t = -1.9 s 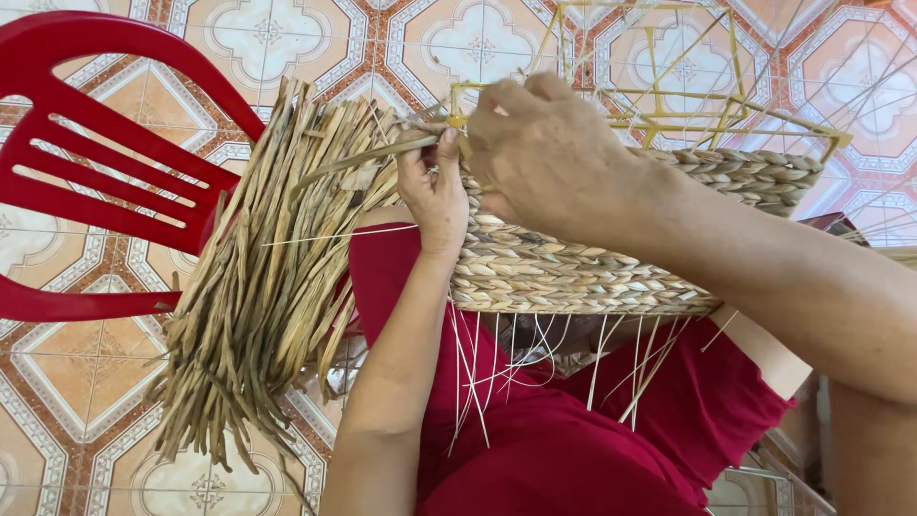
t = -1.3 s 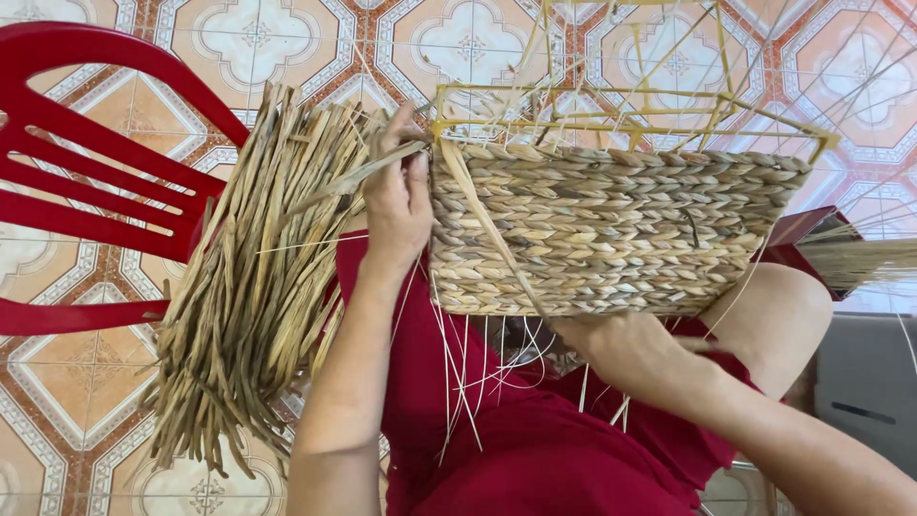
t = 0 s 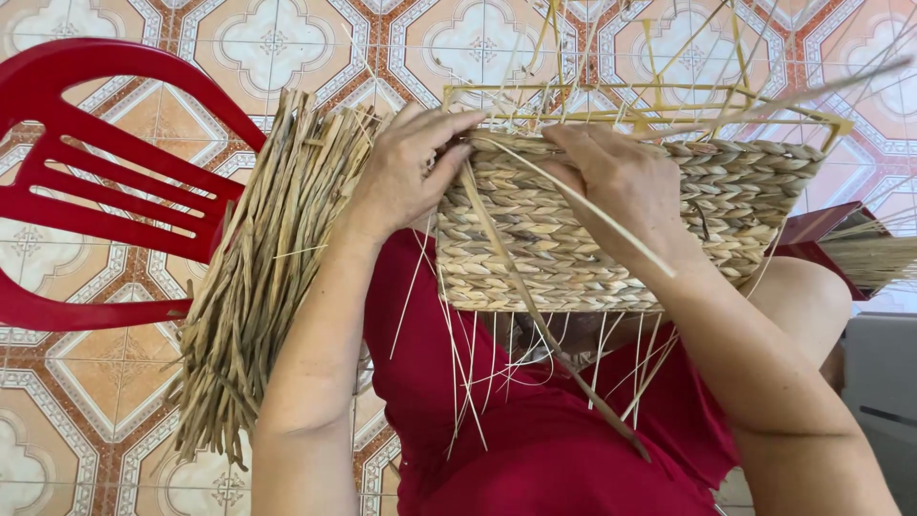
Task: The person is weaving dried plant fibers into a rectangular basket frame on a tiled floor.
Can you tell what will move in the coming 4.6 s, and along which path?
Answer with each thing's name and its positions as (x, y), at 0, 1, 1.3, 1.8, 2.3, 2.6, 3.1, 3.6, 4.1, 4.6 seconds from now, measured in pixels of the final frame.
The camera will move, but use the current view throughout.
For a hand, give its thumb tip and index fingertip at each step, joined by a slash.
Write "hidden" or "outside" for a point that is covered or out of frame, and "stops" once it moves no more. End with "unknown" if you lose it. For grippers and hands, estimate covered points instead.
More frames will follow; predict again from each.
tan dried fiber strand: (537, 315) (588, 240) (554, 256) (524, 243) (531, 244) (583, 203) (651, 110) (692, 165) (671, 146) (725, 154)
olive-brown dried fiber strand: (688, 126) (678, 59) (572, 27) (639, 162) (687, 192) (692, 193) (718, 198) (575, 216) (606, 235) (602, 195)
left hand: (468, 146)/(479, 122) (472, 120)/(469, 119) (470, 112)/(464, 114) (490, 131)/(498, 118) (466, 123)/(462, 107) (489, 117)/(479, 110) (497, 128)/(488, 119) (505, 122)/(502, 121) (503, 109)/(514, 106) (513, 138)/(509, 114)
right hand: (541, 162)/(551, 131) (530, 113)/(513, 107) (506, 118)/(502, 107) (578, 159)/(588, 135) (560, 185)/(573, 177) (548, 189)/(546, 186) (536, 131)/(527, 108) (594, 132)/(574, 118) (595, 155)/(618, 153) (575, 197)/(591, 185)

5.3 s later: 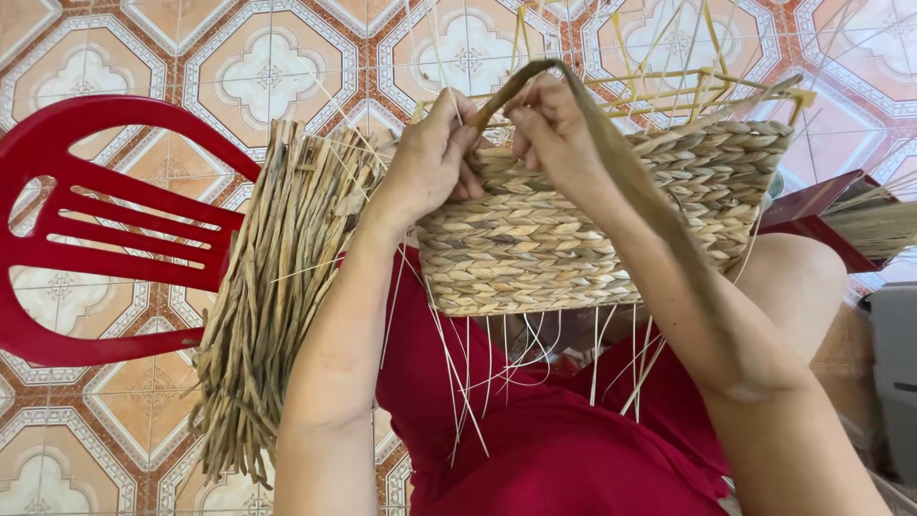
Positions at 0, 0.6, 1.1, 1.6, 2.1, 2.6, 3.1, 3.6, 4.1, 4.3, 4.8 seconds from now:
tan dried fiber strand: (688, 126) (554, 160) (596, 184) (689, 119) (648, 68) (602, 81) (639, 153) (685, 163) (693, 158) (533, 151) (611, 215)
olive-brown dried fiber strand: (609, 143) (634, 155) (681, 190) (578, 170) (649, 201) (592, 270) (613, 248) (601, 260) (620, 67) (547, 69) (628, 152)
left hand: (477, 125)/(474, 124) (500, 130)/(505, 124) (487, 137)/(476, 120) (520, 143)/(508, 139) (498, 133)/(490, 131) (503, 127)/(500, 126) (521, 127)/(527, 123) (519, 132)/(515, 119) (519, 135)/(519, 122) (524, 128)/(519, 122) (545, 135)/(553, 128)
right hand: (515, 127)/(507, 128) (572, 153)/(596, 141) (545, 191)/(561, 177) (609, 128)/(607, 120) (533, 171)/(534, 152) (559, 135)/(548, 133) (582, 158)/(616, 152) (577, 209)/(546, 201) (560, 126)/(548, 102) (557, 133)/(551, 130) (598, 147)/(623, 139)

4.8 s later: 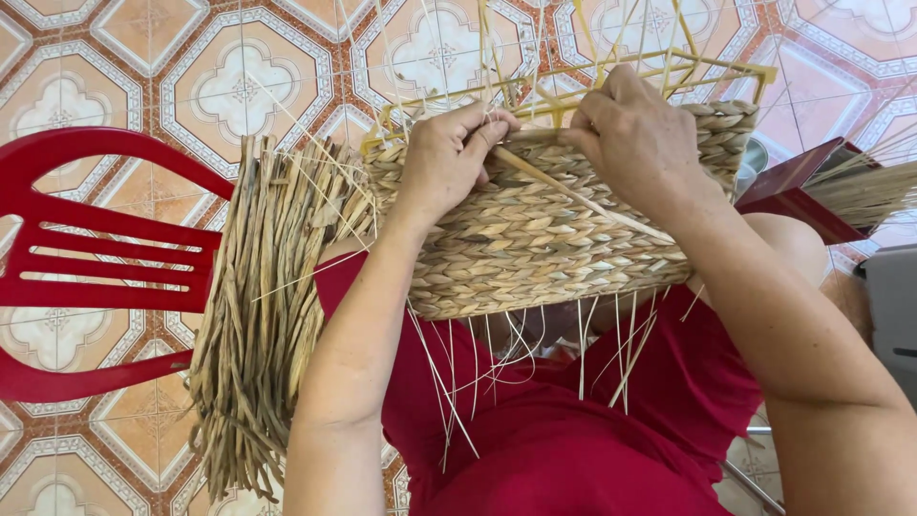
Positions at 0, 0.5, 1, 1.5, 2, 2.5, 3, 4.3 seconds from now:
woven basket on yellow frame: (562, 193) (562, 195) (563, 196) (564, 194) (565, 193) (557, 204) (556, 202) (556, 220)
tan dried fiber strand: (587, 204) (579, 187) (592, 58) (671, 67) (645, 131) (637, 145) stops
olive-brown dried fiber strand: (602, 136) (643, 141) (672, 139) (567, 157) (630, 202) stops
left hand: (508, 129)/(516, 121) (498, 146)/(496, 111) (513, 131)/(504, 125) (525, 129)/(526, 124) (527, 119)/(530, 116) (351, 195)/(345, 176) (309, 291)/(292, 286) (218, 327)/(226, 323)
right hand: (565, 137)/(589, 127) (563, 193)/(571, 177) (557, 138)/(551, 114) (542, 145)/(548, 130) (580, 142)/(622, 138) (721, 162)/(737, 160) (748, 159)/(741, 162) (720, 197)/(715, 201)

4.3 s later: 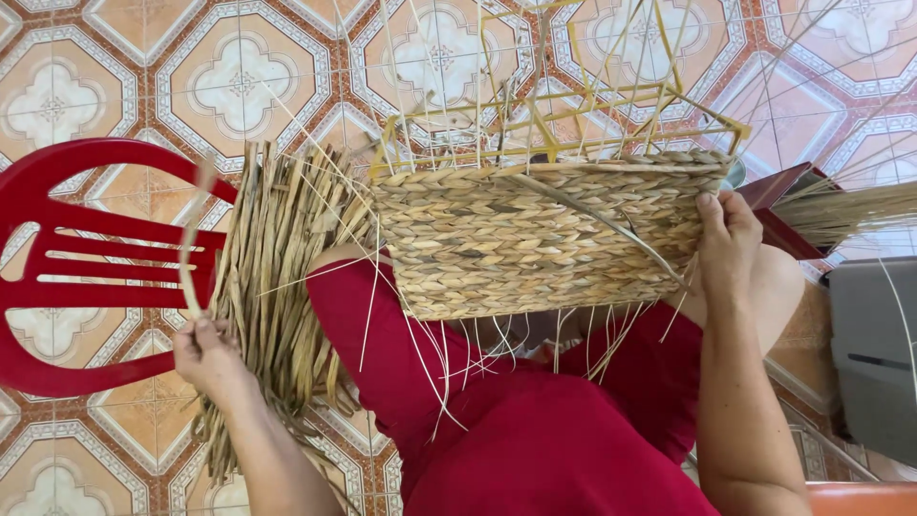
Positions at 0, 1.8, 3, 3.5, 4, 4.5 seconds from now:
woven basket on yellow frame: (545, 215) (550, 197) (546, 201) (546, 197) stops
tan dried fiber strand: (623, 168) (643, 136) (638, 135) hidden hidden hidden
olive-brown dried fiber strand: (602, 218) (627, 194) (589, 181) (634, 64) (581, 85) (576, 96)
long pale dried fiber strand: (191, 244) hidden (746, 196) (759, 256) (721, 244) (706, 240)
left hand: (205, 319)/(213, 314) (524, 144)/(518, 135) (522, 133)/(513, 118) (544, 164)/(535, 151) (553, 179)/(539, 131) (553, 172)/(540, 135)

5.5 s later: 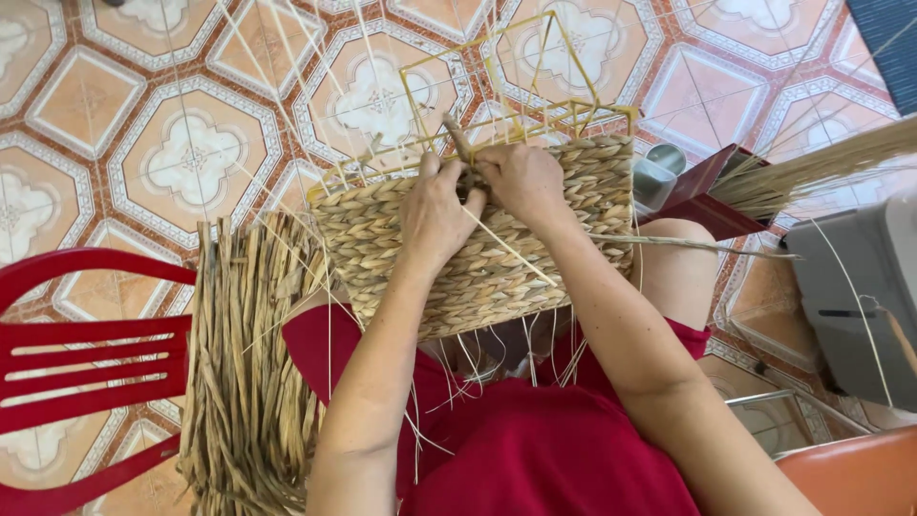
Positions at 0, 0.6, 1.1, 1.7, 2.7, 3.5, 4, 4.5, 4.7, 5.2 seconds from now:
woven basket on yellow frame: (480, 215) (490, 212) (481, 214) (479, 219) (480, 221) (490, 222) (487, 223) (475, 207) (478, 222) (491, 242)
olive-brown dried fiber strand: (458, 139) (475, 115) (434, 144) (445, 148) (522, 151) (565, 153) (570, 155) (573, 155) (577, 158) (585, 174)
long pale dried fiber strand: (645, 241) (665, 235) (653, 240) (637, 243) (622, 247) (629, 244) (640, 244) (582, 262) stops
left hand: (478, 193)/(464, 175) (482, 186)/(479, 134) (475, 192)/(464, 160) (472, 190)/(461, 170) (453, 162)/(448, 168) (428, 174)/(439, 155) (421, 168)/(436, 159) (320, 219)/(322, 213) (323, 236)/(329, 239) (338, 278)/(346, 281)
right hand: (482, 165)/(480, 161) (490, 155)/(494, 155) (481, 163)/(480, 158) (482, 166)/(487, 163) (545, 148)/(557, 143) (602, 141)/(621, 129) (616, 145)/(630, 123) (600, 161)/(604, 153) (607, 160)/(614, 143) (628, 170)/(651, 137)

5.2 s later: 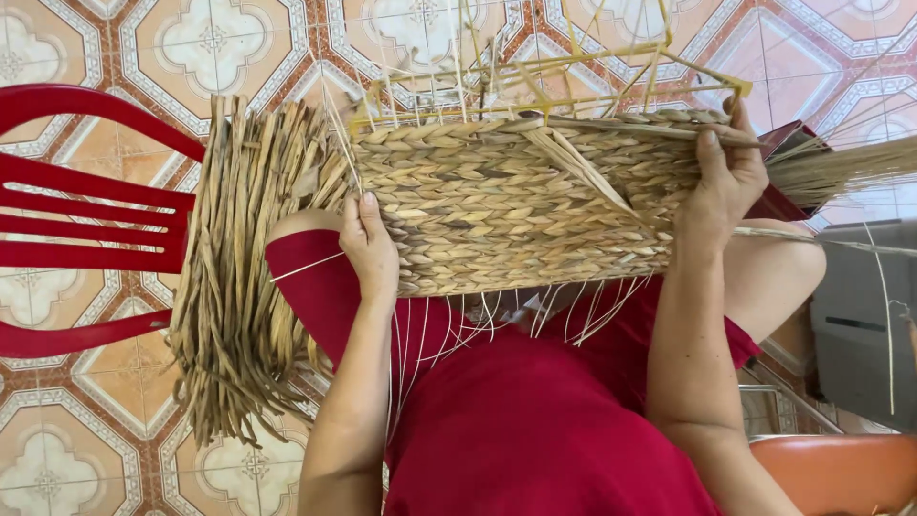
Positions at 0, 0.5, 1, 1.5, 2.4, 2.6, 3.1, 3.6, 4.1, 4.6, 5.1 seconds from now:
olive-brown dried fiber strand: (652, 130) (664, 142) (665, 143) (663, 143) (667, 138) (665, 138) (666, 139) (665, 141) (657, 135) (629, 135) (733, 187)
long pale dried fiber strand: (659, 235) (659, 235) (659, 235) (659, 235) (659, 235) (659, 235) (659, 235) (659, 235) (644, 215) (717, 152) (688, 66)
left hand: (367, 194)/(373, 201) (376, 195)/(381, 204) (496, 162)/(491, 145) (498, 171)/(488, 163) (498, 129)/(488, 123) (496, 128)/(484, 126) (497, 130)/(489, 126) (497, 139)/(504, 134) (533, 147)/(562, 131) (561, 148)/(567, 144) (566, 136)/(561, 119)
right hand: (704, 133)/(738, 100) (719, 146)/(723, 141) (718, 150)/(730, 133) (714, 152)/(724, 140) (721, 145)/(726, 134) (720, 144)/(724, 134) (720, 145)/(724, 136) (721, 146)/(726, 134) (646, 191)/(653, 183) (653, 155)/(648, 139) (602, 120)/(600, 75)

